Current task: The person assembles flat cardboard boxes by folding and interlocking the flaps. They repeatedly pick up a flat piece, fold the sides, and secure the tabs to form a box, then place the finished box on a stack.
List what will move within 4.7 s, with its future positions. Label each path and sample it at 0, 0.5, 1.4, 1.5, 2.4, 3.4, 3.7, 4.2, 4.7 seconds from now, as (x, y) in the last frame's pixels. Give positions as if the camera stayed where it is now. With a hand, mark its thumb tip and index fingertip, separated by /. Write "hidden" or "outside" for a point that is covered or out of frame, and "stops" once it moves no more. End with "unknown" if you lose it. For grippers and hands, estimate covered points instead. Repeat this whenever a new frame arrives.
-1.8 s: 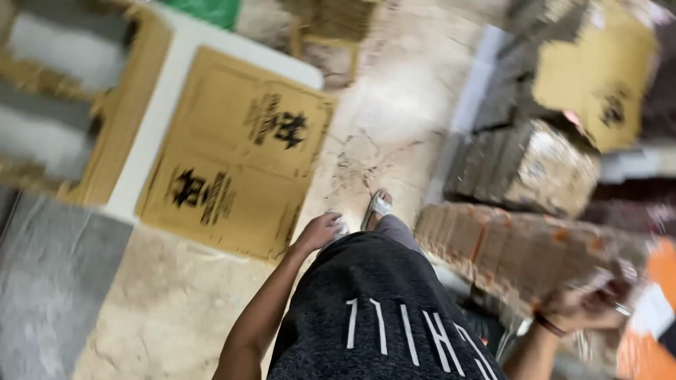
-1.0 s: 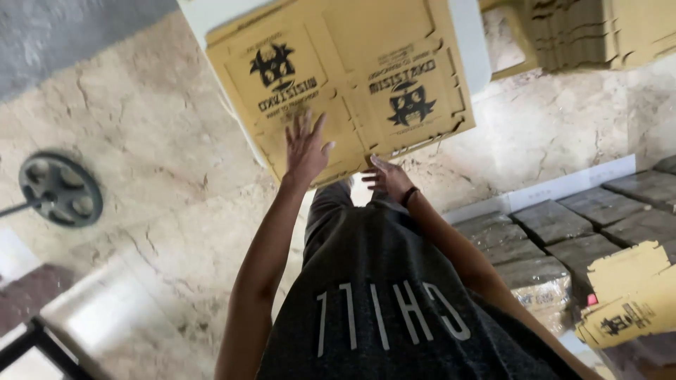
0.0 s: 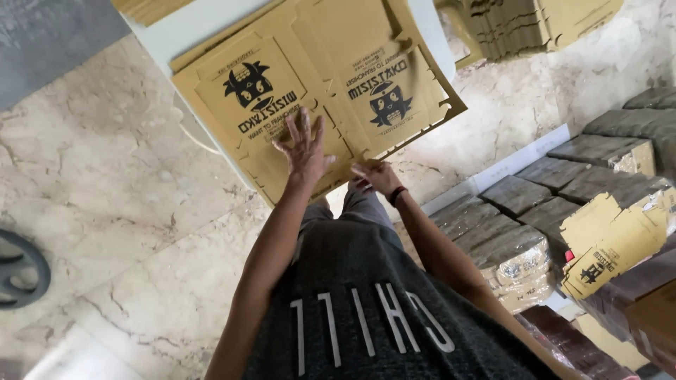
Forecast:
left hand: (332, 158)/(321, 117) (347, 167)/(324, 124) (333, 167)/(324, 122) (332, 167)/(326, 122) (261, 188)/(247, 187) (287, 193)/(277, 196) (282, 201)/(273, 199) (245, 149)/(231, 152) (237, 136)/(237, 149)
right hand: (351, 166)/(355, 169) (348, 161)/(348, 175) (350, 166)/(348, 164) (345, 167)/(345, 169) (350, 165)/(350, 172) (372, 165)/(348, 154) (370, 163)/(363, 160) (371, 158)/(366, 156) (372, 158)/(367, 156)

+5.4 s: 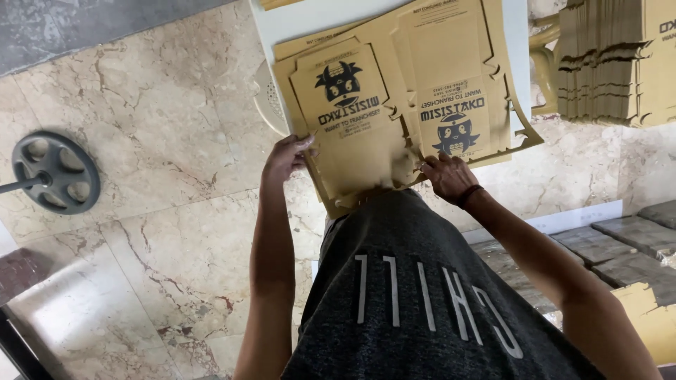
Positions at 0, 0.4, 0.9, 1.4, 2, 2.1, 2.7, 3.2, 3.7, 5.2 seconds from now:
cardboard offcut frame: (399, 106) (398, 109) (393, 106) (391, 107) (387, 105) (390, 102) (388, 98) (389, 105) (395, 108) outside
left hand: (317, 136)/(309, 141) (314, 139)/(309, 140) (325, 143)/(297, 110) (313, 152)/(314, 130) (314, 149)/(314, 129) (314, 149)/(314, 130) (311, 147)/(315, 129) (307, 147)/(314, 129) (312, 147)/(315, 131) (258, 55)/(266, 33)
right hand: (428, 172)/(426, 170) (429, 172)/(425, 170) (422, 177)/(417, 174) (424, 177)/(410, 165) (458, 157)/(456, 148) (489, 133)/(502, 120) (505, 120)/(523, 110) (492, 95)/(516, 77) (497, 77)/(486, 65) outside

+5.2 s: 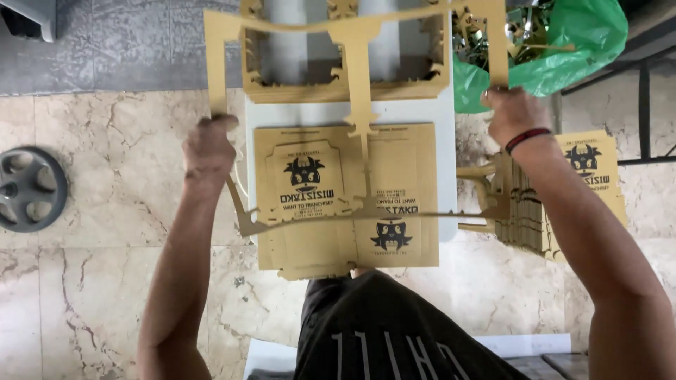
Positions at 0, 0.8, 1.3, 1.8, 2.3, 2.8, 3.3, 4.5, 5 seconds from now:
cardboard offcut frame: (359, 116) (350, 13) (351, 19) (342, 32) stops
printed flat box blank: (311, 206) (311, 206) (311, 206) (311, 206) (307, 230) (431, 198) (605, 193) (575, 196) (575, 196)
printed die-cut cardboard sheet: (354, 197) (354, 197) (354, 197) (354, 197) (354, 197) (354, 197) (354, 197) (354, 197) (347, 183)
left hand: (224, 137)/(236, 123) (263, 18)/outside (250, 17)/(263, 2) (305, 153)/(303, 129) (297, 180)/(300, 167) (418, 145)/(423, 122) (612, 133)/(625, 124) (496, 211)/(500, 200) (285, 191)/(277, 180)
right hand: (498, 121)/(489, 112) (446, 9)/outside (440, 14)/outside (386, 209)/(386, 212) (345, 284)/(344, 281) (457, 251)/(461, 255) (603, 254)/(608, 263) (558, 217)/(556, 212) (428, 233)/(441, 225)

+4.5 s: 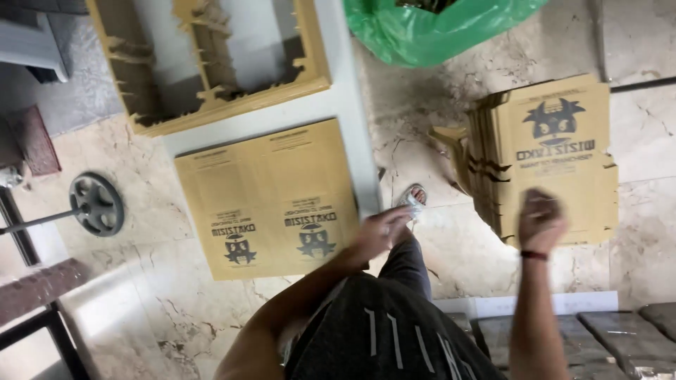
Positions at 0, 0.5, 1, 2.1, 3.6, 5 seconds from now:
printed die-cut cardboard sheet: (269, 201) (268, 200) (260, 205) (251, 208) (263, 206) (272, 200)
left hand: (408, 224)/(413, 211) (215, 215)/(208, 205) (194, 230)/(185, 215) (198, 236)/(189, 220) (326, 256)/(339, 218) (330, 248)/(342, 218)
right hand: (532, 200)/(529, 194) (360, 240)/(375, 231) (366, 232)/(379, 223) (346, 248)/(366, 239) (339, 266)/(343, 269) (341, 261)/(339, 276)

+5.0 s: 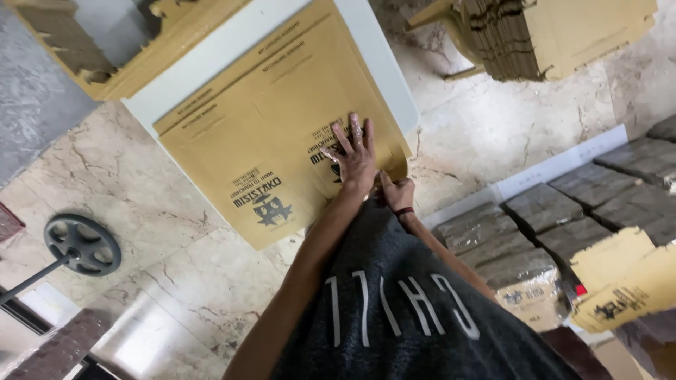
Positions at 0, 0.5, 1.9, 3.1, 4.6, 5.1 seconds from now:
printed die-cut cardboard sheet: (285, 132) (282, 134) (268, 143) (269, 143) (268, 136) (272, 135)
left hand: (365, 162)/(368, 122) (364, 144)/(359, 111) (352, 108)/(326, 66) (335, 107)/(350, 81) (338, 46)/(337, 34) (337, 48)/(340, 37)
right hand: (380, 172)/(383, 190) (406, 147)/(403, 148) (359, 108)/(371, 123) (350, 79)/(370, 95) (320, 9)/(327, 46) (328, 38)/(336, 61)

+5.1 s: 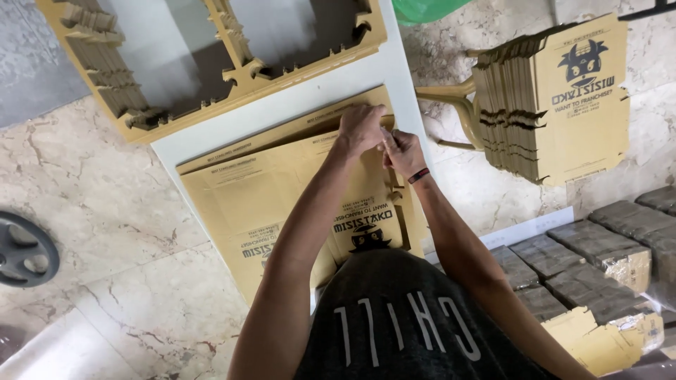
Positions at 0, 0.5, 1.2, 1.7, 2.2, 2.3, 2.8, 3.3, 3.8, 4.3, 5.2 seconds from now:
printed die-cut cardboard sheet: (304, 203) (302, 203) (297, 208) (297, 224) (303, 213) (300, 212) (304, 213) (306, 207) (306, 216) (303, 223) (312, 201)
left hand: (380, 134)/(383, 124) (373, 137)/(375, 124) (347, 174)/(355, 136) (350, 177)/(350, 153) (335, 185)/(351, 148) (334, 181)/(350, 160) (286, 282)/(293, 253) (305, 268)/(306, 233) (309, 270)/(308, 232) (286, 272)/(298, 236) (255, 262)/(268, 260)
right hand: (379, 130)/(382, 151) (370, 128)/(380, 150) (367, 110)/(376, 126) (328, 170)/(338, 188) (451, 151)/(454, 152) (456, 198)/(463, 193) (297, 286)/(309, 288) (310, 272)/(320, 275) (291, 294)/(289, 291) (269, 299)/(261, 304) (269, 262)/(284, 269)

